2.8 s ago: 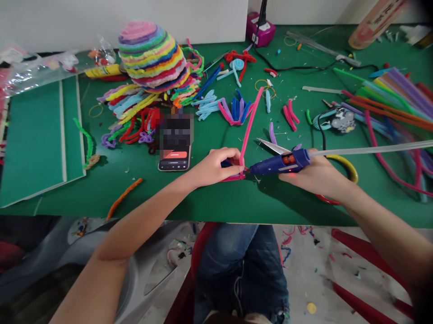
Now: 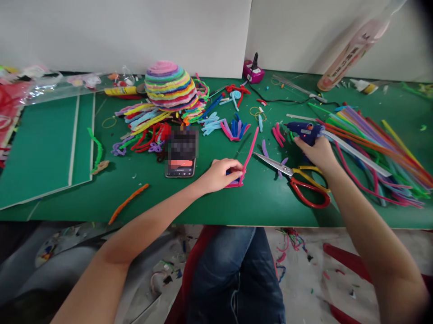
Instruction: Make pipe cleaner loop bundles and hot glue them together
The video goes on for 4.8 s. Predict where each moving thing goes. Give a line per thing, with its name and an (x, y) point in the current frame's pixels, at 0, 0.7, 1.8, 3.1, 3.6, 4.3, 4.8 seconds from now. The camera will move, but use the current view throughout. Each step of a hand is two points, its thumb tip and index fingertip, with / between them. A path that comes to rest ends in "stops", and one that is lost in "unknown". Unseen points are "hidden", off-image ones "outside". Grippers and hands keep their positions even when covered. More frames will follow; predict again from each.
pink, purple and blue pipe cleaner loop bundle: (234, 178) (236, 178) (234, 176) (234, 178) (244, 142) (229, 135) (232, 140)
long pink pipe cleaner: (252, 148) (257, 147) (249, 144) (246, 149) (259, 122) hidden hidden
left hand: (242, 173)/(243, 174) (242, 174)/(242, 175) (232, 182)/(240, 180) (235, 182)/(239, 171) (243, 133)/(236, 143) (225, 122)/(222, 125) (230, 132)/(230, 131)

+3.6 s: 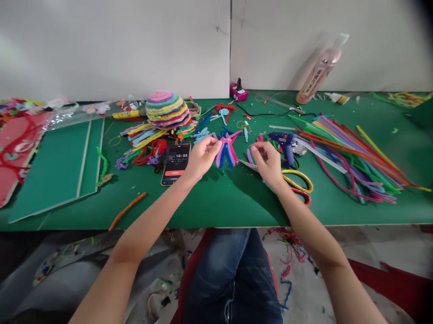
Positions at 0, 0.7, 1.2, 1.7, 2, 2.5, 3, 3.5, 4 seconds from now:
pink, purple and blue pipe cleaner loop bundle: (226, 151) (212, 146) (216, 150) (212, 145) (210, 142) (210, 143) (215, 143) (215, 144) (215, 140)
left hand: (223, 143)/(219, 152) (206, 135)/(207, 138) (213, 143)/(214, 142) (208, 143)/(209, 143) (206, 143)/(201, 126) (188, 139)/(196, 148) (211, 149)/(208, 152) (215, 150)/(211, 157) (213, 144)/(209, 146)
right hand: (252, 148)/(250, 149) (219, 138)/(215, 137) (223, 143)/(219, 141) (217, 147)/(215, 148) (223, 140)/(221, 142) (224, 140)/(222, 141) (222, 143)/(219, 143) (219, 145)/(217, 146) (222, 141)/(217, 138)

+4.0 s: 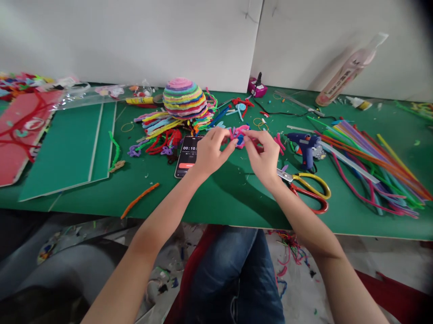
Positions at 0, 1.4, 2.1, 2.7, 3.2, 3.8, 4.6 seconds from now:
pink, purple and blue pipe cleaner loop bundle: (239, 136) (238, 140) (236, 143) (237, 146) (239, 148) (232, 135) (251, 162)
scissors with red and yellow handles: (291, 178) (292, 168) (275, 151) (270, 152) (267, 157) (272, 184) (267, 184)
long pink pipe cleaner: hidden (199, 130) (215, 141) (226, 140) (253, 135) stops
left hand: (237, 141)/(231, 142) (226, 134)/(226, 136) (230, 135)/(228, 138) (232, 138)/(231, 140) (233, 140)/(231, 144) (224, 124)/(218, 128) (251, 154)/(245, 149)
right hand: (247, 138)/(241, 134) (298, 182)/(301, 169) (275, 171)/(287, 152) (275, 167)/(285, 152) (274, 169)/(285, 160) (278, 196)/(286, 187) (257, 155)/(252, 153)

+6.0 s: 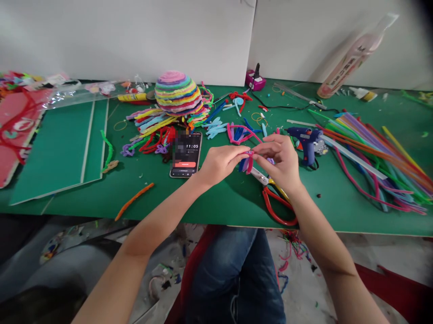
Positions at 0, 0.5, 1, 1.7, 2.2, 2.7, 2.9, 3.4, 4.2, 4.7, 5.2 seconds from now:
pink, purple and blue pipe cleaner loop bundle: (247, 163) (246, 163) (249, 164) (247, 145) (257, 139) (255, 145) (254, 145) (243, 155) (237, 156) (239, 158) (244, 163)
left hand: (248, 156)/(251, 151) (247, 156)/(250, 152) (249, 159)/(252, 155) (237, 137)/(235, 137) (248, 151)/(245, 151) (253, 158)/(251, 163) (253, 158)/(250, 160) (248, 163)/(247, 160) (242, 157)/(244, 149) (242, 143)/(244, 149) (244, 158)/(242, 154)
right hand: (253, 158)/(263, 142) (252, 159)/(259, 145) (252, 160)/(262, 147) (281, 139)/(290, 132) (257, 144)/(259, 150) (254, 151)/(258, 158) (257, 148)/(260, 157) (247, 154)/(254, 160) (254, 148)/(248, 142) (245, 152)/(247, 152) (243, 156)/(245, 152)

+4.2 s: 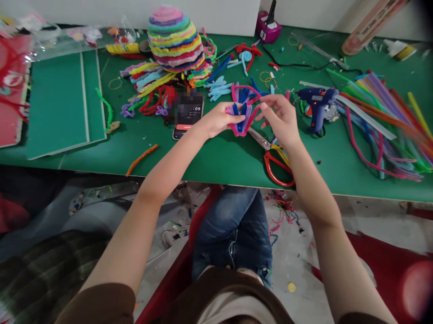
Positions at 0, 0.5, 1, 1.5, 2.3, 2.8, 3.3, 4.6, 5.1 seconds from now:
pink, purple and blue pipe cleaner loop bundle: (242, 119) (243, 121) (249, 126) (249, 119) (247, 107) (243, 113) (236, 126) (243, 124) (246, 116)
long pink pipe cleaner: (249, 88) (249, 88) (249, 88) (249, 88) (249, 88) (249, 88) (263, 88) (280, 81) (280, 81)
left hand: (247, 120)/(249, 111) (248, 102)/(249, 111) (249, 120)/(247, 117) (247, 113)/(244, 111) (235, 105)/(237, 98) (237, 109)/(242, 98) (243, 121)/(243, 105) (245, 119)/(246, 113) (244, 111)/(248, 100)
right hand: (261, 106)/(255, 102) (251, 114)/(253, 115) (248, 116)/(251, 114) (256, 107)/(256, 112) (258, 111)/(263, 101) (269, 104)/(270, 102) (270, 105)/(269, 107) (250, 115)/(250, 116) (255, 105)/(252, 100)

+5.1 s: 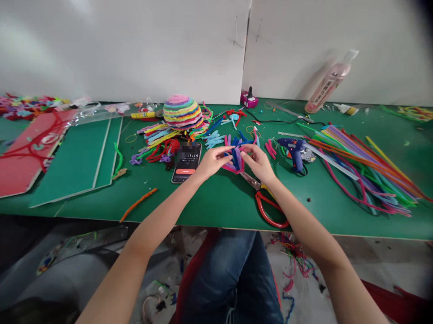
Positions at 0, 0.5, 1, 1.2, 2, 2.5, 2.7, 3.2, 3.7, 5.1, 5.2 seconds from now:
left hand: (233, 158)/(236, 148) (230, 155)/(227, 154) (231, 158)/(230, 156) (235, 161)/(233, 159) (235, 162)/(234, 160) (234, 161)/(235, 163) (233, 163)/(235, 159) (235, 159)/(232, 161) (226, 143)/(231, 147) (237, 161)/(237, 152) (234, 160)/(234, 152)
right hand: (241, 153)/(239, 149) (237, 158)/(242, 164) (236, 161)/(237, 161) (236, 161)/(244, 167) (237, 157)/(243, 166) (235, 165)/(240, 170) (237, 163)/(243, 168) (236, 164)/(241, 169) (239, 156)/(244, 162) (237, 157)/(240, 161) (237, 161)/(238, 156)

